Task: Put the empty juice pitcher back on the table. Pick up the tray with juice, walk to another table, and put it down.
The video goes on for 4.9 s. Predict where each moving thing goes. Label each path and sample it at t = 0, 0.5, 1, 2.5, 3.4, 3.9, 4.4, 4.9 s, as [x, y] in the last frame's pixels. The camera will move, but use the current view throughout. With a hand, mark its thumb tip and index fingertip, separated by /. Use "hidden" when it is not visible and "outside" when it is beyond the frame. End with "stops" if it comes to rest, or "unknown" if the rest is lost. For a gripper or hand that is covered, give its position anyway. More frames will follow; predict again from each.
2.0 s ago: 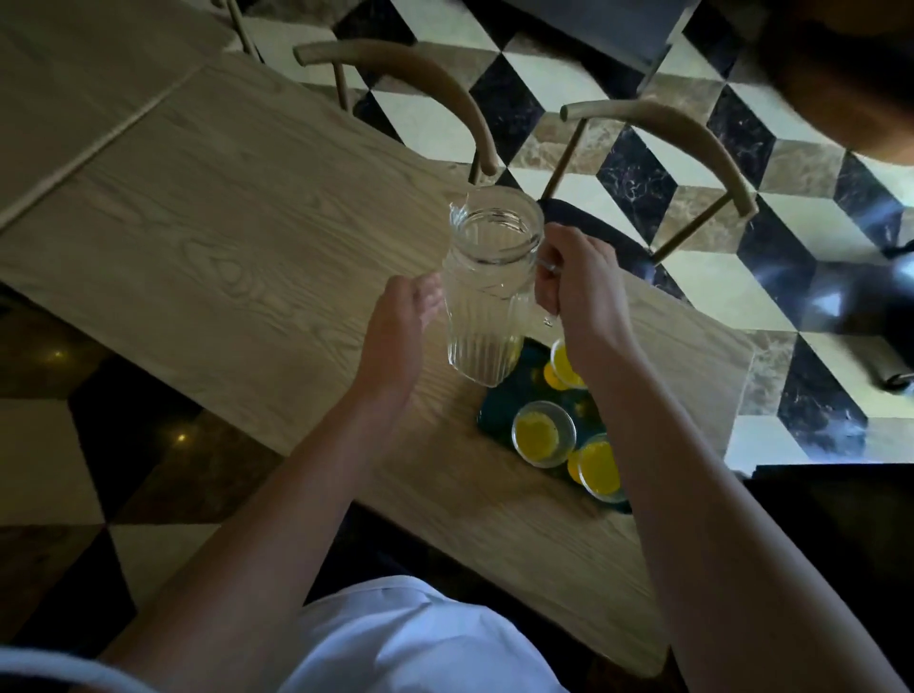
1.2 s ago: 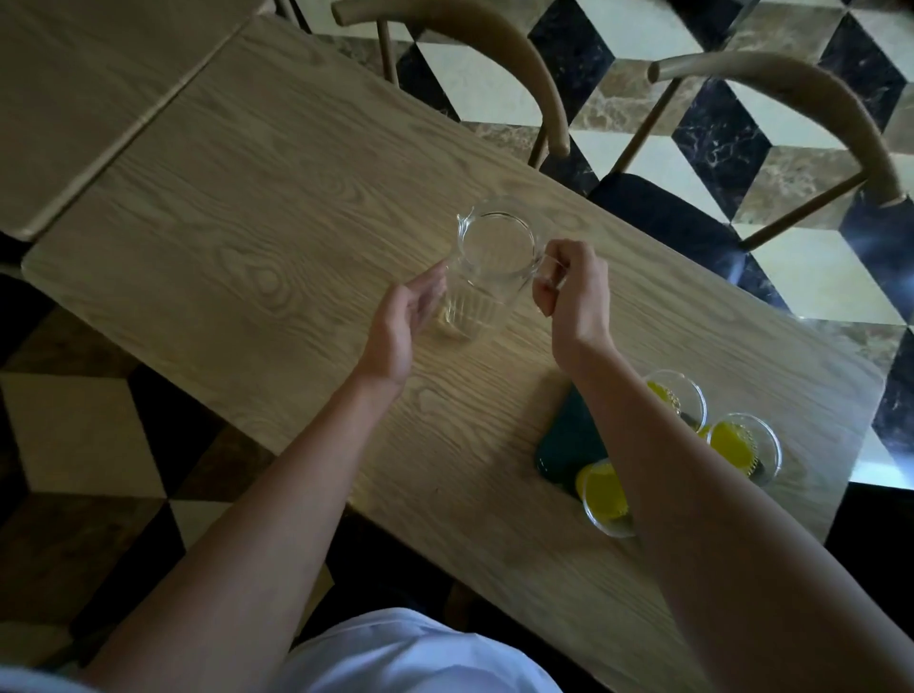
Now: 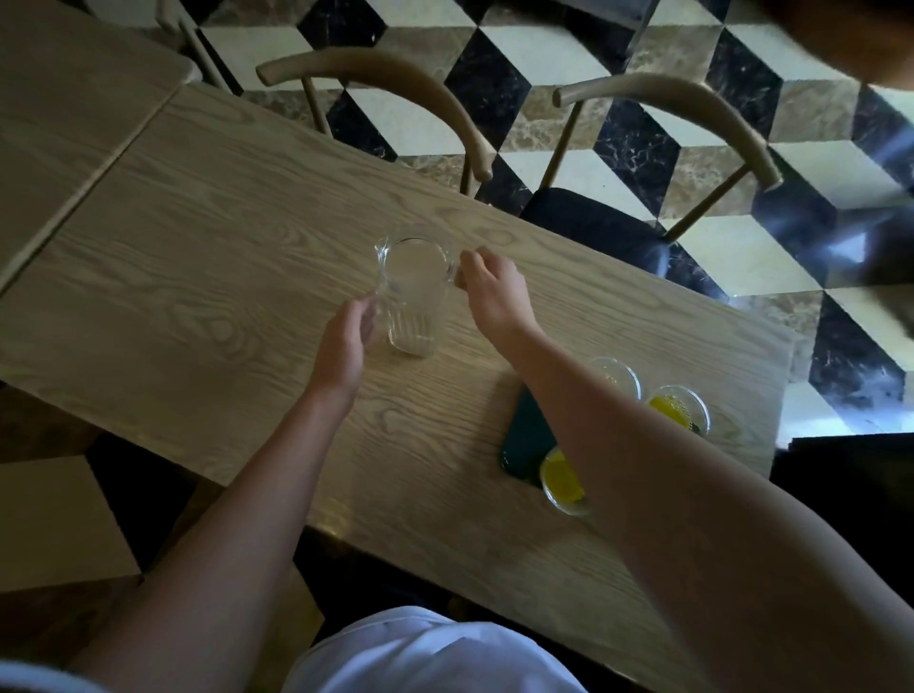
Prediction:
clear empty pitcher: [416, 293] [437, 307] stops
green tray with four cups of juice: [588, 446] [588, 446] [602, 452] [576, 445] [577, 448] [601, 438] [647, 418] [744, 367]
left hand: [366, 302]/[389, 296] [474, 377]/[483, 364] [545, 415]/[541, 399] [515, 415]/[521, 376] [513, 415]/[520, 379] [527, 408]/[538, 370] [559, 393]/[570, 347] [635, 330]/[653, 273]
right hand: [470, 257]/[463, 287] [634, 344]/[615, 338] [766, 457]/[746, 443] [694, 501]/[701, 464] [691, 504]/[705, 466] [728, 503]/[741, 462] [815, 506]/[821, 457] outside

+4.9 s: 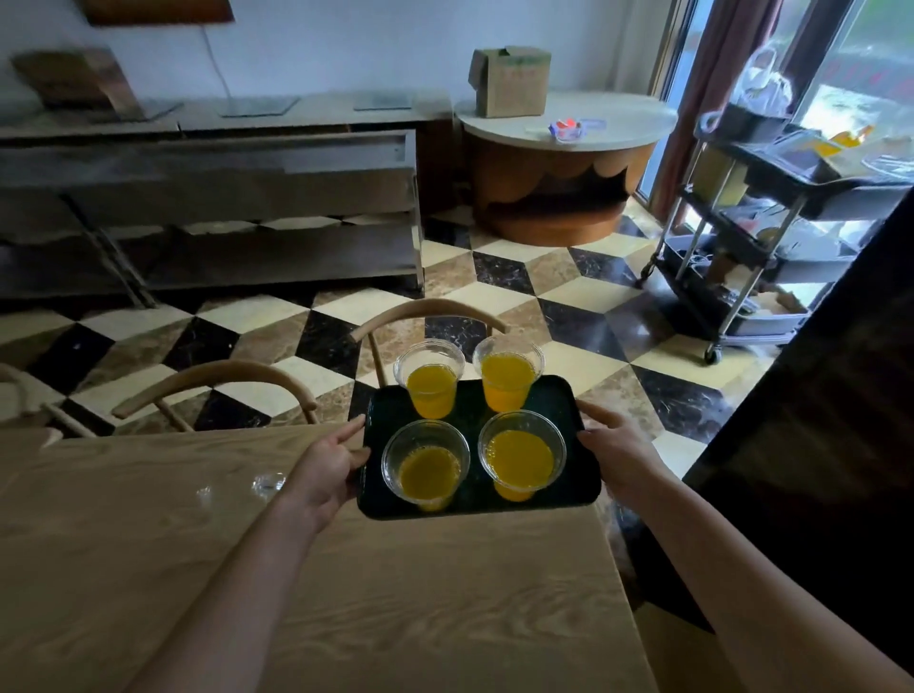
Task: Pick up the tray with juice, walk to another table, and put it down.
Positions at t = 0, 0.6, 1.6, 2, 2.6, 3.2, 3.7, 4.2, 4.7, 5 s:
green tray with four cups of juice: [477, 443] [462, 371] [404, 176] [358, 111] [268, 103] outside hidden hidden hidden hidden
left hand: [364, 454]/[368, 419] [332, 389]/[347, 354] [200, 193]/[240, 167] [105, 119]/[147, 96] outside unknown
right hand: [577, 446]/[567, 405] [586, 371]/[563, 337] [570, 174]/[533, 144] [550, 100]/[529, 76] [492, 69]/[462, 46] [275, 241]/[198, 223] unknown

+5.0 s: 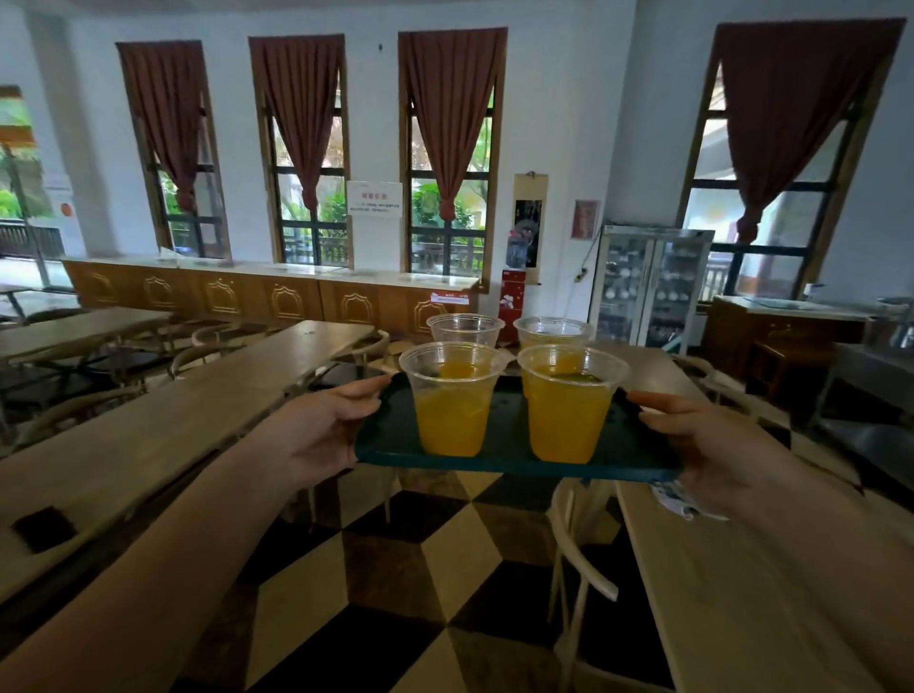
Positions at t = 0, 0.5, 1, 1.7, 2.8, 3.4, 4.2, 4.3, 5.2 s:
green tray with four cups of juice: [513, 424] [483, 344] [492, 310] [531, 289] [553, 269] [573, 268] [604, 272] [610, 273] [637, 281]
left hand: [373, 415]/[393, 385] [402, 335]/[413, 323] [434, 303]/[444, 293] [490, 283]/[495, 278] [526, 266]/[530, 262] [550, 263]/[555, 261] [589, 267]/[597, 263] [596, 268]/[604, 265] [633, 276]/[641, 273]
right hand: [643, 423]/[624, 399] [556, 345]/[548, 333] [542, 309]/[537, 301] [567, 288]/[565, 282] [577, 268]/[577, 265] [596, 269]/[596, 265] [619, 273]/[622, 270] [625, 274]/[628, 270] [642, 281]/[649, 279]

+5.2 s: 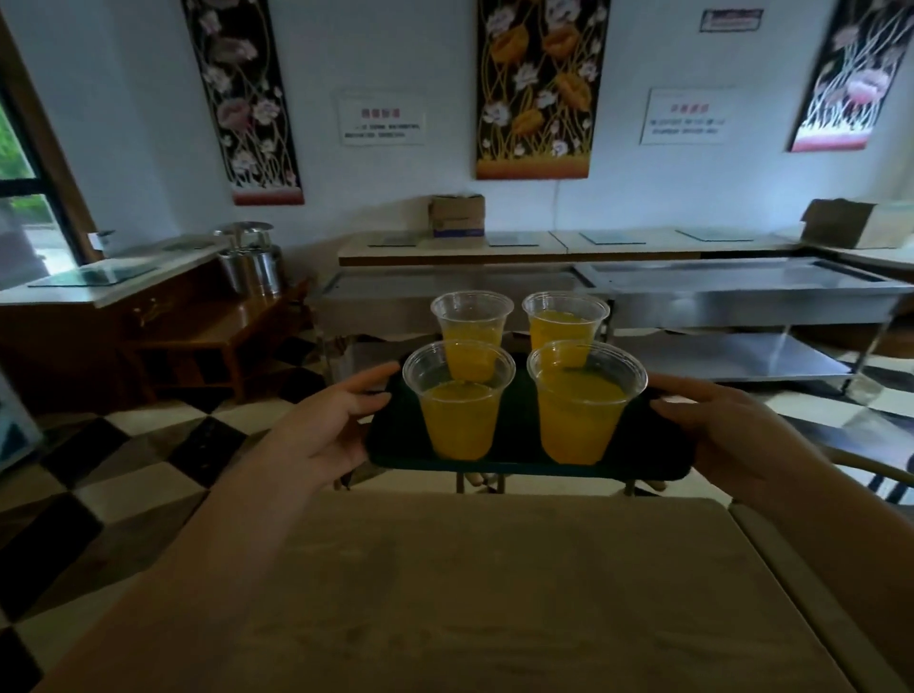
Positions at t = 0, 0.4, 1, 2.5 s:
green tray with four cups of juice: [524, 417] [544, 408] [525, 444] [495, 641]
left hand: [387, 404]/[400, 372] [417, 397]/[429, 366] [428, 442]/[433, 409] [418, 648]/[424, 611]
right hand: [658, 411]/[634, 382] [668, 402]/[647, 376] [623, 445]/[611, 419] [573, 652]/[566, 628]

